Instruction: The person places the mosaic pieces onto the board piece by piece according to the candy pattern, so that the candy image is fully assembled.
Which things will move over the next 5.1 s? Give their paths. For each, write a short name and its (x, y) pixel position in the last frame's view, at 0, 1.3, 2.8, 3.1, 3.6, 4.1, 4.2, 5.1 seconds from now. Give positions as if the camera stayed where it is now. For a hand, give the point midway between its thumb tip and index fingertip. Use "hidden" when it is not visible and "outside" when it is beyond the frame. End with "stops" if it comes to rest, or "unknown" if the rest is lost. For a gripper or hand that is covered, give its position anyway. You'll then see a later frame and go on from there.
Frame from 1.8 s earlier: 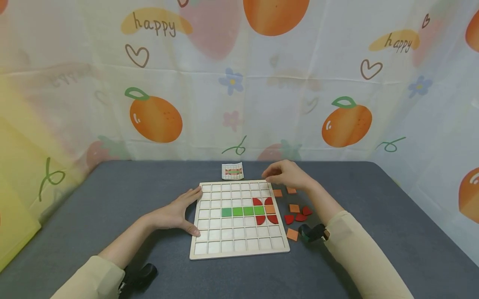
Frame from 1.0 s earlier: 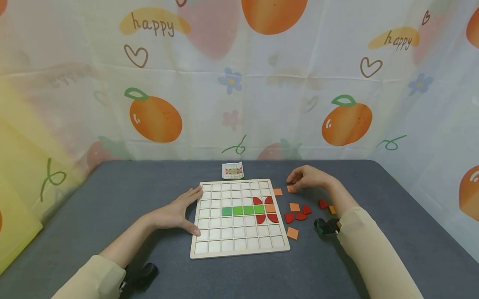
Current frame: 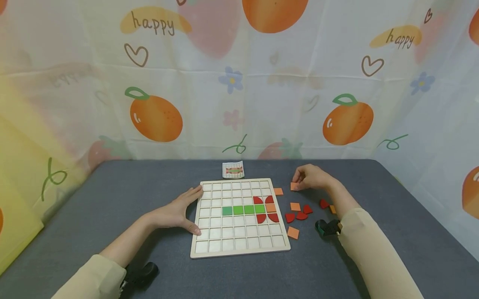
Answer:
orange square tile: (295, 186) (276, 185) (251, 219) stops
right hand: (288, 186) (269, 180) (244, 214) (245, 214) (244, 214) (253, 204) (256, 202) (274, 187)

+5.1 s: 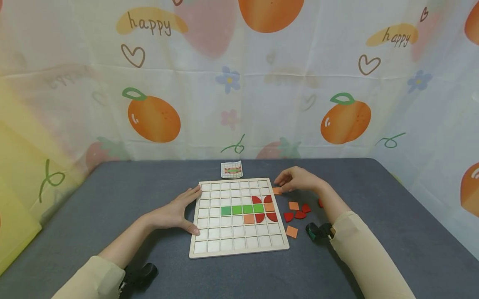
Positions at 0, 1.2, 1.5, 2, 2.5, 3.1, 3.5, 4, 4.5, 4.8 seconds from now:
orange square tile: (277, 191) (280, 189) (279, 186) (273, 183) (261, 187) (242, 198) (236, 210) (238, 217) stops
right hand: (272, 187) (275, 188) (273, 184) (265, 180) (253, 183) (235, 195) (229, 207) (232, 213) stops

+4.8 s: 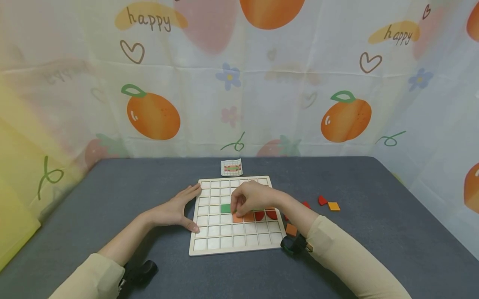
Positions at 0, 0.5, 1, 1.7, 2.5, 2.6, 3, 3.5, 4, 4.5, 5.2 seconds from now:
orange square tile: (294, 204) (294, 204) (294, 204) (294, 204) (294, 203) (294, 203) (293, 199) (287, 193) (273, 187) (254, 189) (247, 197)
right hand: (231, 213) (238, 205) (257, 195) (285, 198) (287, 203) (288, 203) (288, 198) (280, 191) (265, 184) (247, 185) (241, 194)

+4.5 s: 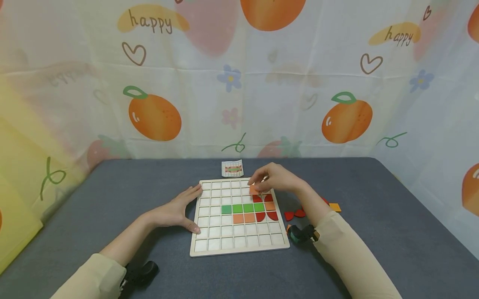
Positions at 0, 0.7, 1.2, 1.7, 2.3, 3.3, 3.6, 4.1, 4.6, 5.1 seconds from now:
orange square tile: (254, 189) (248, 198) stops
yellow-orange square tile: (335, 207) (335, 207) (335, 207) (335, 207) (335, 207) (335, 207) (335, 207) (335, 207) (335, 205) (333, 197)
right hand: (248, 186) (241, 195) (242, 195) (242, 196) (244, 193) (300, 188) (317, 194) (327, 203) (328, 205) (326, 196)

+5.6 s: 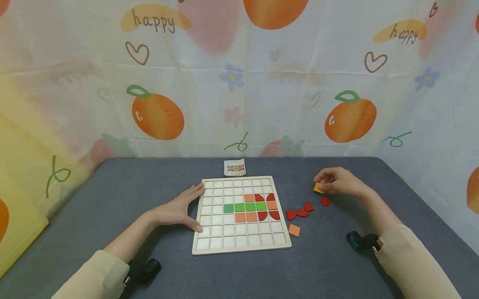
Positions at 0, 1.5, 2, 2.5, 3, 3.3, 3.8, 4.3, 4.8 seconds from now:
yellow-orange square tile: (319, 188) (245, 186) (238, 194) (239, 198) stops
right hand: (311, 185) (239, 182) (232, 190) (232, 194) (233, 196) (236, 190) (260, 187) (295, 188) (317, 197)

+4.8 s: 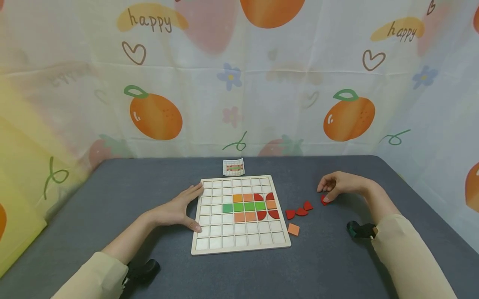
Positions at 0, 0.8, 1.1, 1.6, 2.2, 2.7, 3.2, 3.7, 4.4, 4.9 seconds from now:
red quarter-circle tile: (324, 200) (326, 198) (323, 195) (311, 188) (285, 183) (259, 184) (234, 186) (227, 194) (227, 199) (228, 199)
right hand: (315, 196) (321, 199) (319, 196) (306, 189) (276, 185) (252, 185) (228, 185) (223, 191) (224, 196) (224, 190)

